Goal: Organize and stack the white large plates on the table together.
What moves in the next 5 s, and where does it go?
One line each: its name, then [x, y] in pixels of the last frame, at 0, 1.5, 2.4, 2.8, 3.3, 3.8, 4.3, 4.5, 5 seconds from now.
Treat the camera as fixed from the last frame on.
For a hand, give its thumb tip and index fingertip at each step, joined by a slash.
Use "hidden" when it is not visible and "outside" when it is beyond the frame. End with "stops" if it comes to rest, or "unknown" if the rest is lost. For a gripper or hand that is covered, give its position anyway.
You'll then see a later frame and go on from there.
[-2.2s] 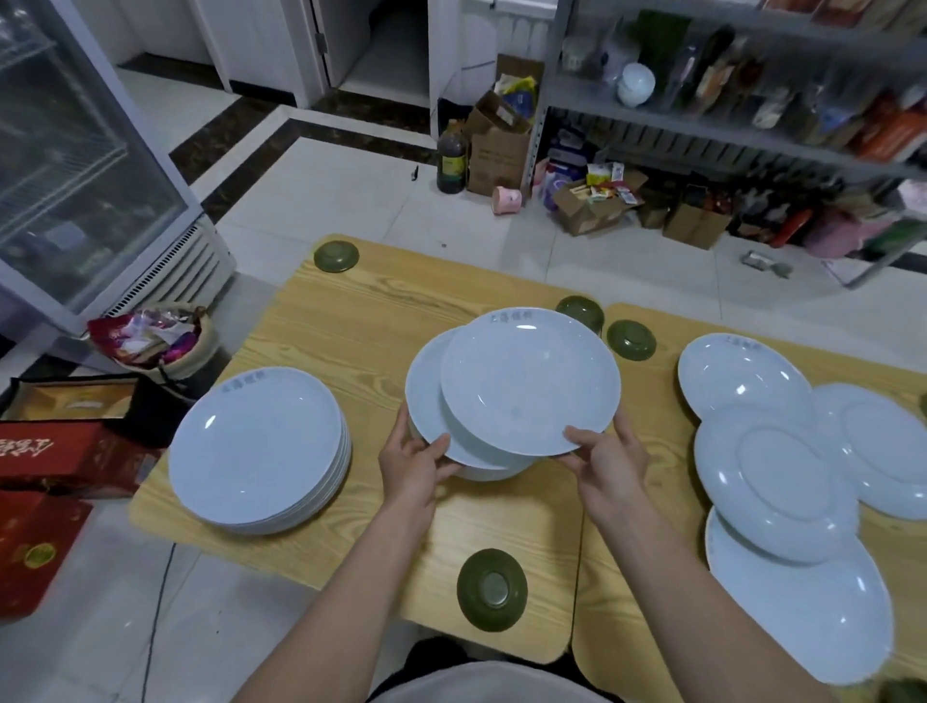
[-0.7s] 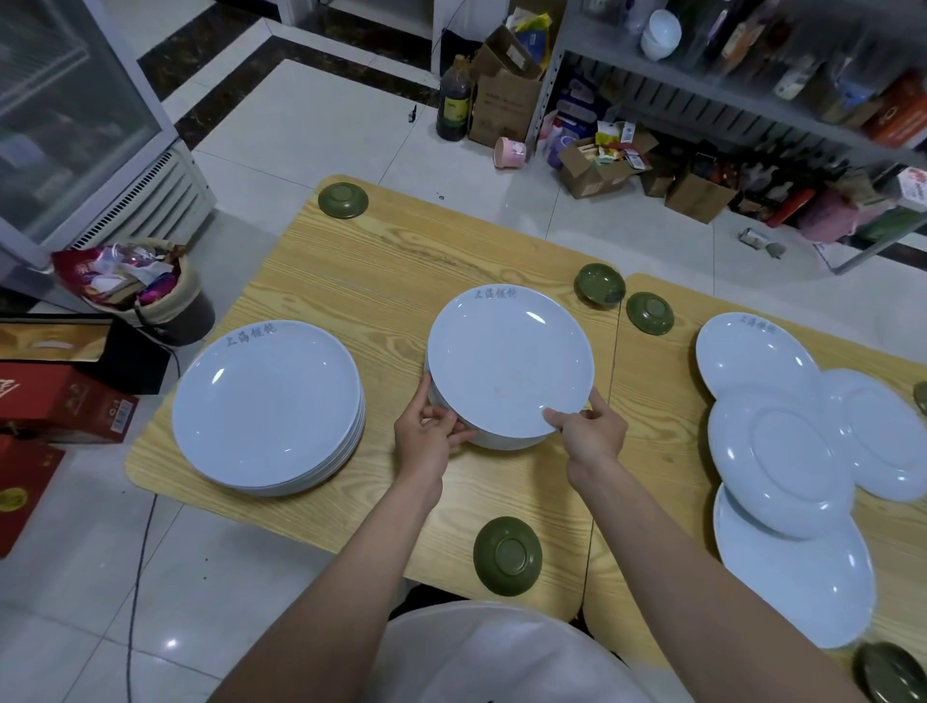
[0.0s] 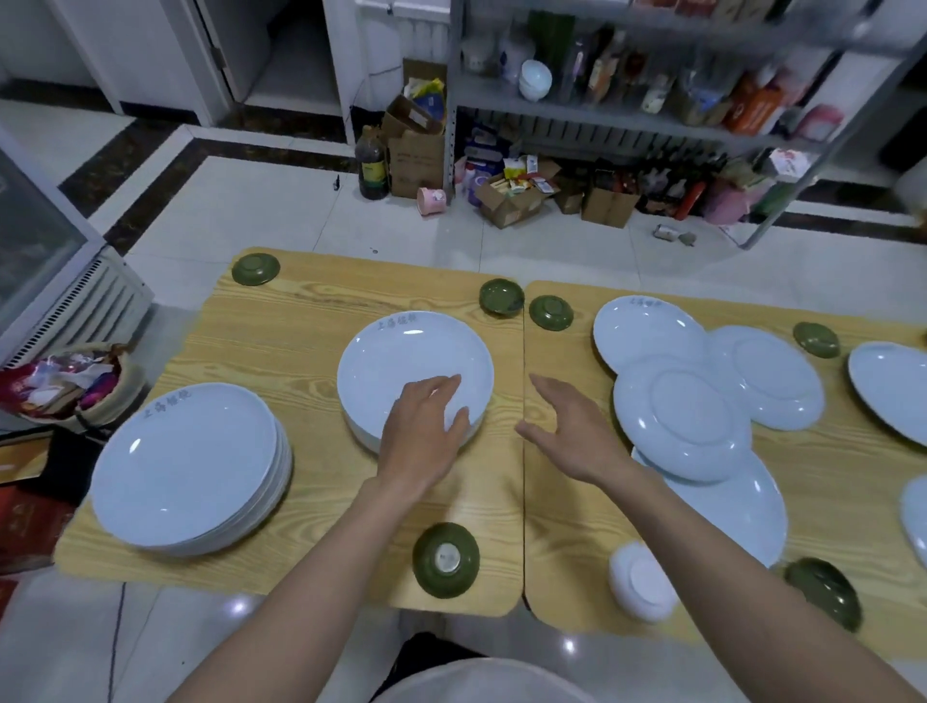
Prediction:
large white plate: [681, 416] [681, 416] [688, 404] [739, 328] [765, 340] [771, 339] [786, 324] [780, 321] [754, 319]
large white plate: [649, 335] [649, 335] [649, 335] [649, 335] [649, 335] [649, 335] [649, 335] [649, 335] [629, 347]
left hand: [461, 404]/[454, 372] [708, 408]/[689, 369] [666, 399]/[642, 382] [692, 320]/[684, 304] [708, 350]/[724, 331] [703, 366]/[700, 334] [667, 363]/[647, 346] [670, 373]/[648, 347] [635, 373]/[611, 351]
right hand: [515, 421]/[532, 372] [773, 418]/[791, 366] [736, 405]/[753, 380] [782, 353]/[807, 335] [841, 383]/[836, 336] [847, 367]/[835, 357] [827, 377]/[830, 357] [819, 374]/[820, 355] [791, 368]/[791, 350]

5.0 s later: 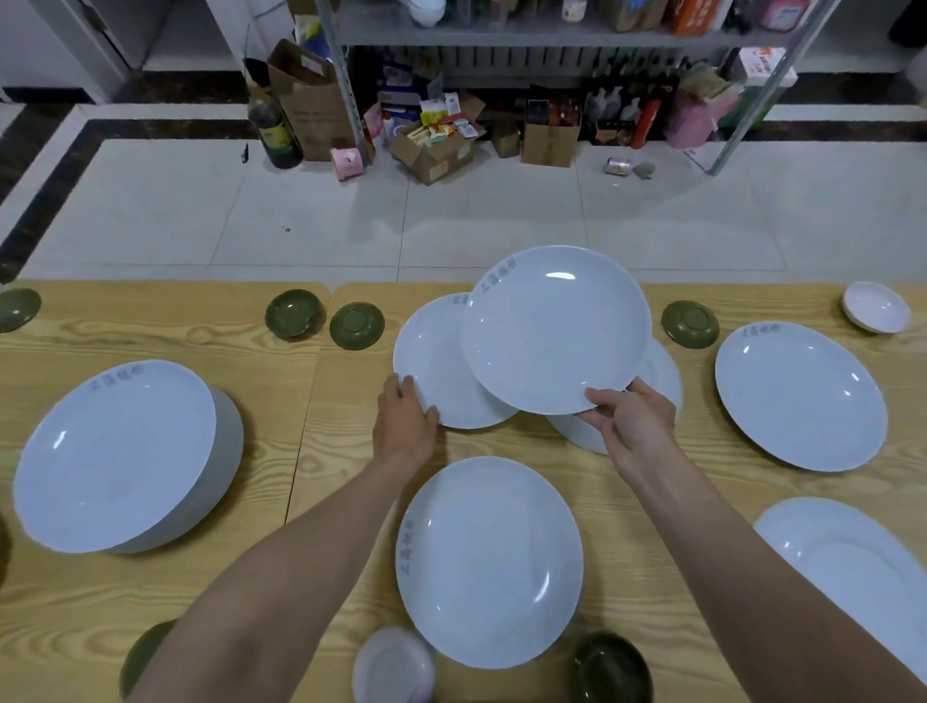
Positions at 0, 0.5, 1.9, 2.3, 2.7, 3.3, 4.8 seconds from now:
large white plate: [556, 329] [525, 330] [69, 546] [112, 470] [134, 444] [131, 452] [105, 453]
large white plate: [442, 362] [430, 370] outside outside outside outside hidden
left hand: [428, 404]/[405, 376] [427, 411]/[395, 372] outside [3, 620]/outside [31, 559]/[5, 527] [44, 540]/[25, 494] [106, 529]/[120, 464]
right hand: [584, 397]/[590, 371] [559, 398]/[564, 370] [101, 686]/[190, 554] [130, 567]/[210, 472] [141, 526]/[219, 452] [126, 524]/[207, 460] [159, 542]/[187, 463]

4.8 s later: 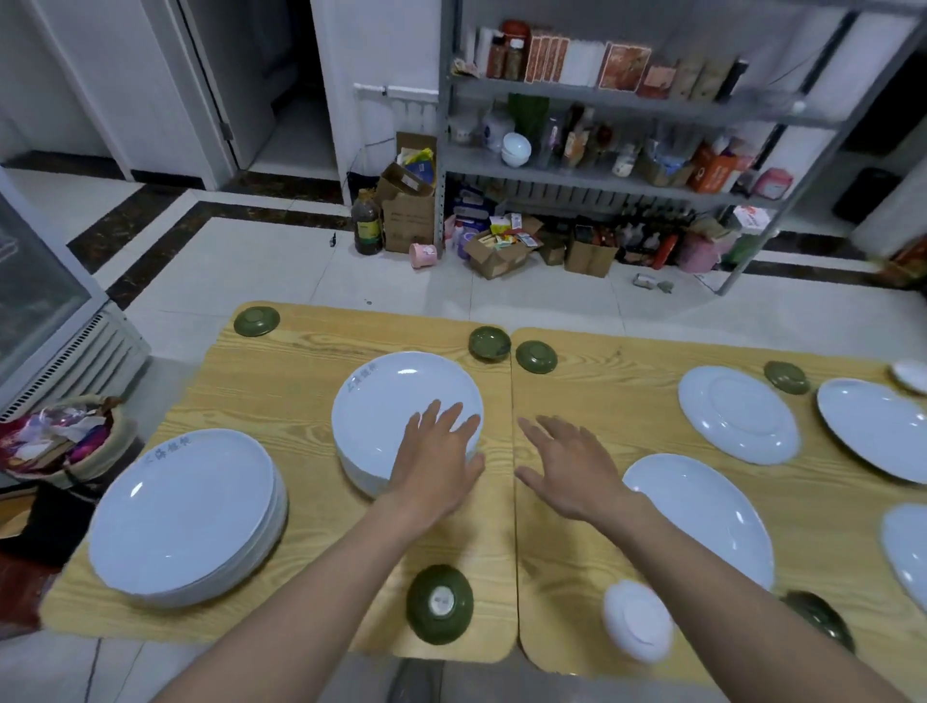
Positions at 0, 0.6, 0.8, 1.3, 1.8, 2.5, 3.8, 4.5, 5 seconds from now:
large white plate: [908, 551] [908, 551] [908, 551] [908, 551] [908, 551] outside [921, 561] outside outside
left hand: [482, 445]/[475, 406] [861, 517]/[837, 456] outside outside outside outside/[889, 541] outside/[926, 552] outside outside
right hand: [514, 460]/[522, 410] [923, 542]/outside outside outside outside outside outside outside outside

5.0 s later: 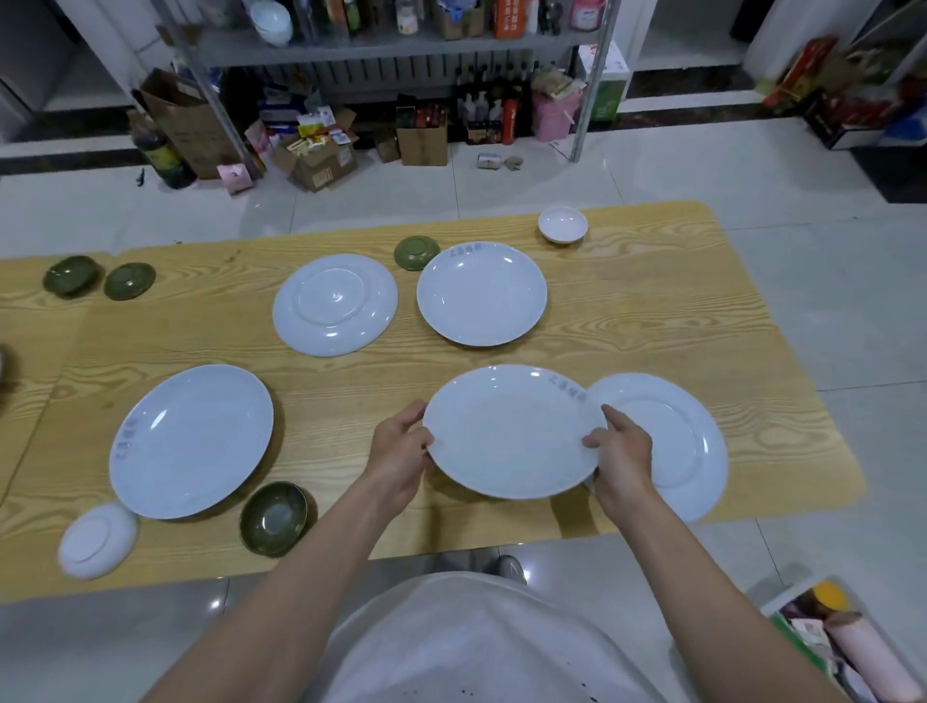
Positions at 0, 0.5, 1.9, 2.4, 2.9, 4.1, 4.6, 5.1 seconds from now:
large white plate: [514, 431] [555, 373] [573, 257] [541, 264] [421, 305] outside outside outside
large white plate: [481, 293] [481, 293] [466, 298] [435, 305] [297, 393] outside outside outside
left hand: [430, 448]/[452, 416] [467, 373]/[475, 331] [457, 335]/[417, 300] [444, 347]/[400, 305] [338, 445]/[253, 411] outside outside outside
right hand: [584, 444]/[591, 404] [612, 412]/[629, 349] [596, 300]/[642, 266] [577, 314]/[625, 264] [483, 369]/[532, 289] outside outside outside

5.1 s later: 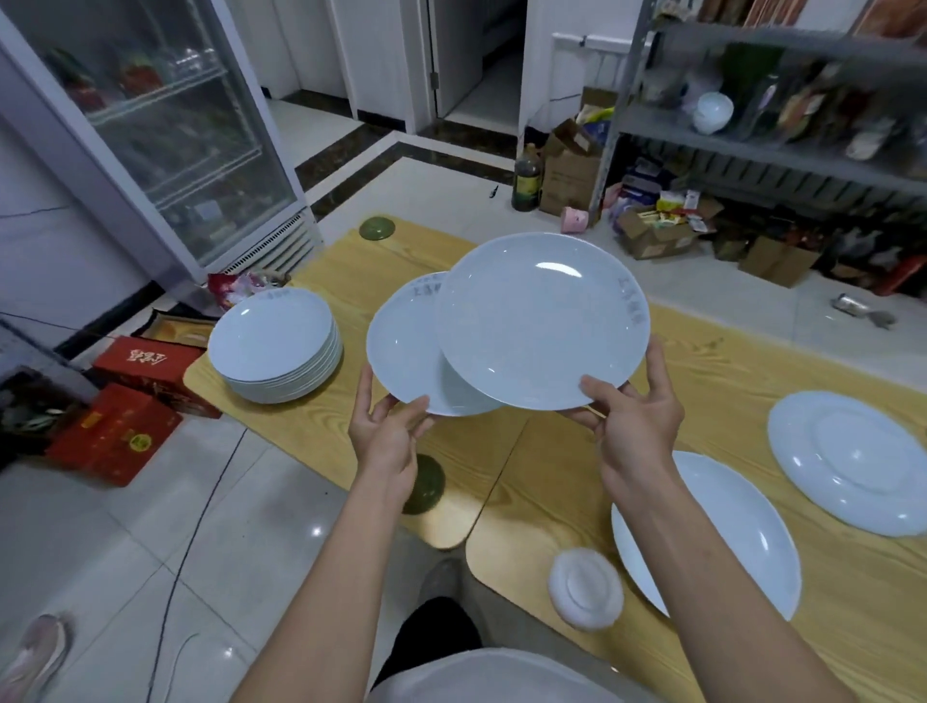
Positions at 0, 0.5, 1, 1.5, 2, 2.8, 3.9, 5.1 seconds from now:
large white plate: [542, 320] [495, 294] [475, 316] [462, 322] [457, 325] [443, 316] stops
large white plate: [413, 348] [395, 325] [395, 321] [385, 325] [385, 341] hidden hidden hidden
left hand: [431, 400]/[373, 363] [404, 356]/[365, 326] [408, 357]/[380, 325] [403, 356]/[381, 320] [400, 359]/[381, 324] [525, 367]/[523, 330] [908, 478]/[904, 413] [841, 456]/[772, 435]
right hand: [575, 381]/[644, 338] [509, 334]/[569, 303] [486, 346]/[543, 325] [480, 347]/[528, 320] [476, 354]/[523, 329] [563, 401]/[592, 355] outside [910, 474]/outside

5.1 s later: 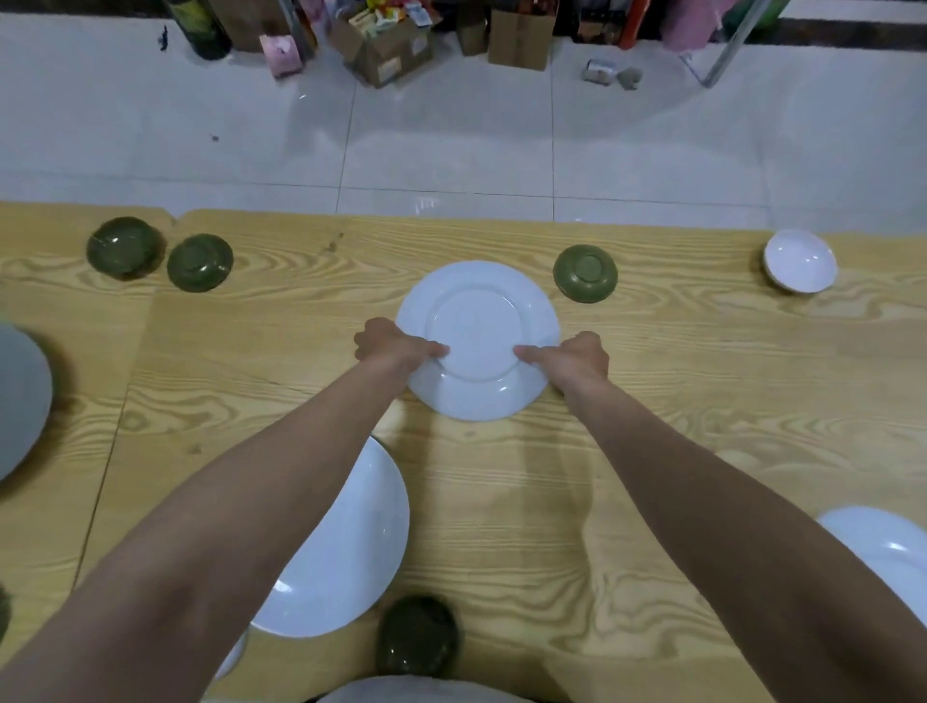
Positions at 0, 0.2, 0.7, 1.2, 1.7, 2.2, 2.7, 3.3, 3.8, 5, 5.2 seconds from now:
large white plate: [478, 339] [477, 337] [477, 324] [486, 324] [464, 443] [491, 605] [464, 669] [444, 643] [437, 602] [440, 633] [432, 656]
large white plate: [340, 539] [340, 539] [340, 539] [340, 539] [340, 539] [340, 539] [340, 539] [340, 539] [313, 510] [298, 522] [285, 535]
left hand: [454, 350]/[404, 344] [451, 348]/[404, 343] [449, 347]/[401, 331] [382, 320]/[403, 312] [343, 441]/[380, 419] [271, 619]/[274, 535] [258, 691]/[261, 609] [273, 627]/[246, 567] [271, 603]/[247, 561] [249, 636]/[194, 564] [239, 649]/[176, 578]
right hand: [513, 345]/[554, 349] [510, 342]/[547, 345] [515, 347]/[552, 337] [598, 290]/[576, 316] [552, 490]/[556, 447] outside/[576, 642] outside/[560, 697] outside/[536, 672] [479, 699]/[532, 634] outside/[553, 658] outside/[592, 679]

